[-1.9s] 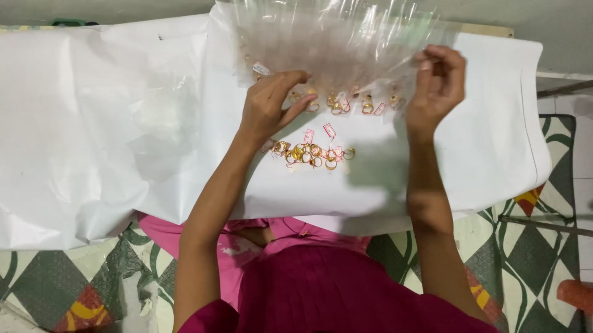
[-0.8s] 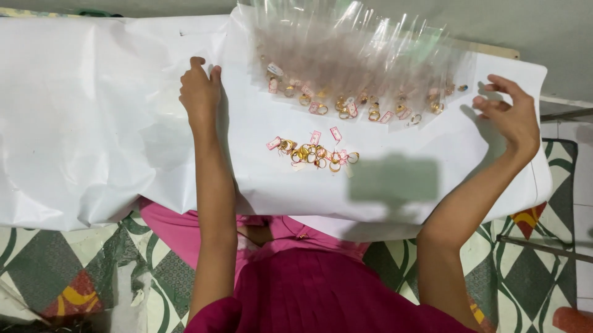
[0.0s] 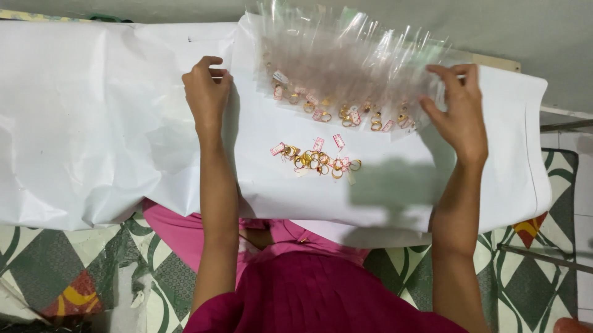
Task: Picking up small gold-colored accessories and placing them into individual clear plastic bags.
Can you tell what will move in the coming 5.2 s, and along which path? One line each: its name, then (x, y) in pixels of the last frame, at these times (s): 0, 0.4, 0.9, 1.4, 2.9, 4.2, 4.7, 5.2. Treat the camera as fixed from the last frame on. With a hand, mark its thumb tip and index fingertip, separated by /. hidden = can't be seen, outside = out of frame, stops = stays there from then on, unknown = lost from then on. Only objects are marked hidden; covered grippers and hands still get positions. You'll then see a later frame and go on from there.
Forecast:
wide patterned gold ring: hidden hidden hidden (326, 163) (355, 109) (345, 108) (346, 103) (365, 91)
small clear plastic bag: (215, 74) (237, 57) (265, 65) (274, 70) (303, 85) (324, 102) stops
gold ring with pink tag: (356, 165) (356, 165) (329, 147) hidden (324, 145) stops
left hand: (225, 81)/(221, 63) (220, 48)/(221, 38) (268, 59)/(264, 50) (276, 65)/(271, 55) (304, 85)/(303, 78) (343, 112)/(342, 100) (341, 111)/(338, 103) (339, 109)/(338, 107)
right hand: (422, 99)/(429, 68) (348, 167)/(340, 153) (331, 138)/(329, 132) (337, 164)/(330, 157) (353, 111)/(353, 101) (350, 106)/(349, 106) (345, 106)/(348, 95) (365, 93)/(371, 80)

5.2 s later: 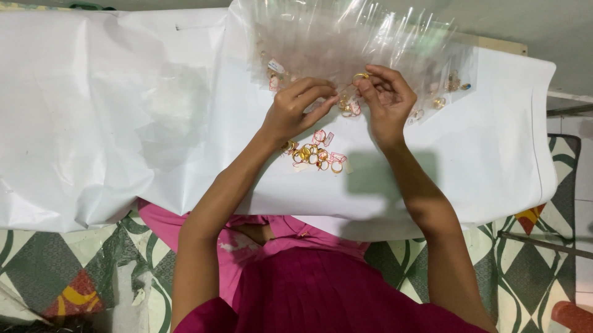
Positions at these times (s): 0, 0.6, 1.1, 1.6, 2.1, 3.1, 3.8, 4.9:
wide patterned gold ring: (362, 78) (366, 78) (366, 79) (369, 77) (372, 75) (357, 87) (334, 90) hidden
small clear plastic bag: (320, 93) (312, 76) (301, 41) (328, 82) (336, 92) (339, 102) (331, 109) (334, 105)
left hand: (335, 98)/(334, 95) (323, 84)/(308, 64) (318, 94)/(300, 45) (315, 87)/(315, 83) (328, 91)/(322, 67) (326, 91)/(328, 83) (334, 93)/(337, 81) (328, 93)/(335, 89)
right hand: (362, 80)/(368, 66) (362, 84)/(371, 73) (362, 84)/(371, 73) (366, 84)/(378, 76) (372, 81)/(382, 70) (355, 88)/(363, 82) (334, 103)/(342, 84) (349, 87)/(350, 83)

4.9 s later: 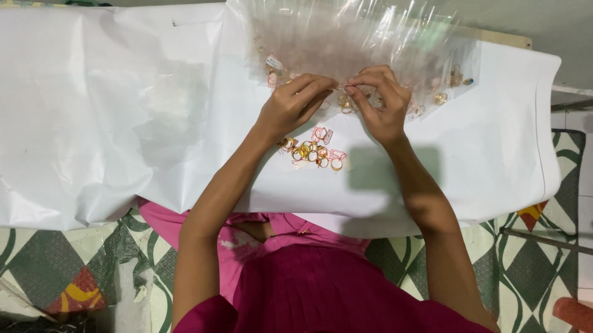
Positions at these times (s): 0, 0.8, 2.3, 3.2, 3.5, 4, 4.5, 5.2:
wide patterned gold ring: hidden (332, 84) hidden (465, 73) (469, 75) (477, 78) stops
small clear plastic bag: (334, 102) (332, 105) (334, 99) (467, 59) stops
gold ring with pink tag: (320, 133) (320, 133) (320, 133) (320, 133) (320, 133) (320, 133) (329, 121) (362, 81)
small clear plastic bag: hidden hidden hidden hidden (196, 73) (203, 34) (246, 41) (302, 53)
left hand: (327, 90)/(335, 85) (329, 90)/(329, 76) (336, 108)/(329, 72) (210, 70)/(179, 46) (211, 75)/(197, 59) (191, 19)/(141, 7) (252, 52)/(243, 47) (289, 66)/(284, 68)
right hand: (349, 83)/(350, 79) (339, 91)/(341, 89) (338, 96)/(337, 93) (489, 54)/(472, 51) (482, 48)/(480, 25) (335, 110)/(330, 101) (329, 130)/(331, 125) (357, 91)/(361, 83)

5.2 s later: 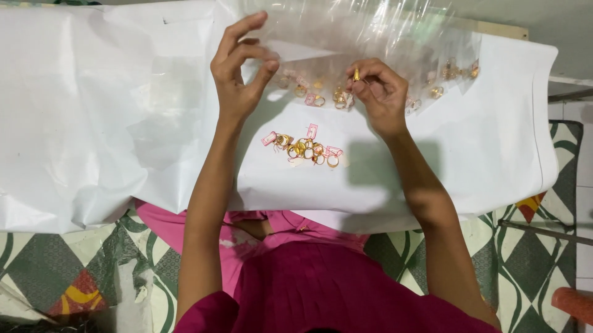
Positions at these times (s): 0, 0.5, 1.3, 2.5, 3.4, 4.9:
gold ring with pink tag: (357, 75) (349, 74) (347, 82) (353, 77) (356, 71) (361, 104)
small clear plastic bag: (295, 48) (314, 74) (321, 88) (329, 93) (329, 93) (326, 116)
left hand: (282, 62)/(277, 63) (298, 78)/(315, 64) (323, 87)/(321, 74) (324, 87)/(325, 83) (313, 77)/(301, 66) (323, 112)/(328, 85)
right hand: (353, 86)/(356, 78) (354, 77)/(355, 63) (347, 79)/(344, 71) (347, 81)/(356, 69) (355, 72)/(355, 60) (341, 115)/(341, 109)

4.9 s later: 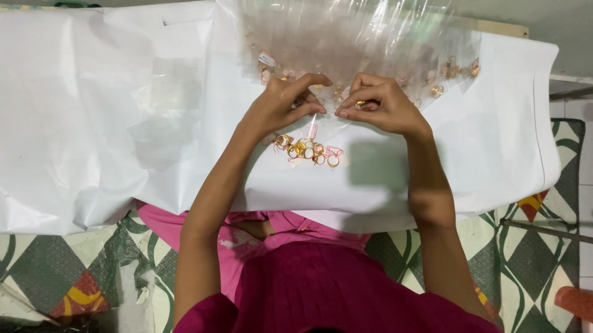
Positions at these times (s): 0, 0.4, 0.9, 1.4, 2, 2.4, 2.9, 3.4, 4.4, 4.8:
gold ring with pink tag: (361, 104) (491, 40) (370, 72) (345, 84) (331, 89) (321, 79) (318, 75) (317, 72) (323, 84) (325, 80)
small clear plastic bag: (326, 116) (326, 104) (327, 104) (327, 107) (320, 107) (305, 101) (305, 98) (303, 95) (310, 103) (317, 103)
left hand: (324, 112)/(329, 84) (317, 99)/(316, 64) (318, 101)/(319, 72) (320, 96)/(323, 80) (328, 94)/(325, 81) (321, 87)/(317, 71) (318, 84)/(313, 68) (316, 80)/(310, 67) (320, 90)/(318, 81) (320, 86)/(318, 76)
right hand: (342, 114)/(342, 108) (500, 41)/(513, 13) (365, 75)/(374, 61) (349, 84)/(351, 79) (341, 89)/(339, 85) (434, 45)/(489, 37) (365, 67)/(344, 53) (476, 42)/(465, 33) (334, 114)/(330, 100) (343, 102)/(343, 101)

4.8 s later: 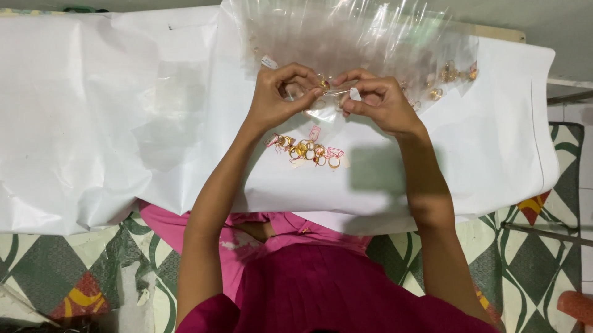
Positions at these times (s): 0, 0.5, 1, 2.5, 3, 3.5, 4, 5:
gold ring with pink tag: (324, 84) (324, 90) (324, 89) (322, 86) (323, 84) (321, 95) (320, 105) (316, 103)
small clear plastic bag: (317, 106) (305, 109) (305, 107) (328, 100) (328, 100) (326, 104) (324, 93) (332, 90)
left hand: (320, 91)/(318, 81) (319, 98)/(315, 83) (319, 98)/(314, 86) (317, 94)/(315, 83) (321, 95)/(317, 84) (323, 102)/(318, 81) (258, 41)/(252, 32) (222, 36)/(187, 32)
right hand: (343, 106)/(343, 105) (427, 48)/(431, 46) (404, 67)/(400, 70) (341, 93)/(341, 90) (341, 93)/(340, 87) (336, 96)/(336, 89) (337, 85)/(336, 79) (350, 81)/(353, 72)

